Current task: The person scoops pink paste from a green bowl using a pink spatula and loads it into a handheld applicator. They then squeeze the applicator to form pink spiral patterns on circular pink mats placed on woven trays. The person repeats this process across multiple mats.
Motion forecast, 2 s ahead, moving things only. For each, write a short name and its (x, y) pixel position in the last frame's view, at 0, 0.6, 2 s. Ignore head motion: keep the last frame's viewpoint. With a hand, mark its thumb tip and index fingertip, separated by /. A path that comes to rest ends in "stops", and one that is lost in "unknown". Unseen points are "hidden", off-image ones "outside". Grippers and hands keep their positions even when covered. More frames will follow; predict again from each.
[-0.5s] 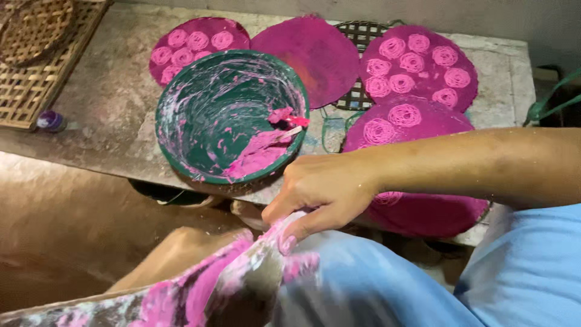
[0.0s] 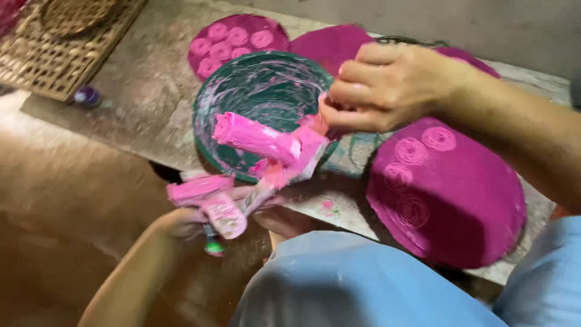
paste-covered metal press applicator: (250, 173) (223, 147) (206, 119)
flat pink spatula: (305, 154) (293, 151) (280, 104)
left hand: (231, 221)/(250, 209) (239, 154)/(240, 152) (214, 125)/(196, 110)
right hand: (328, 120)/(324, 111) (318, 147)/(316, 139) (318, 103)/(316, 107)

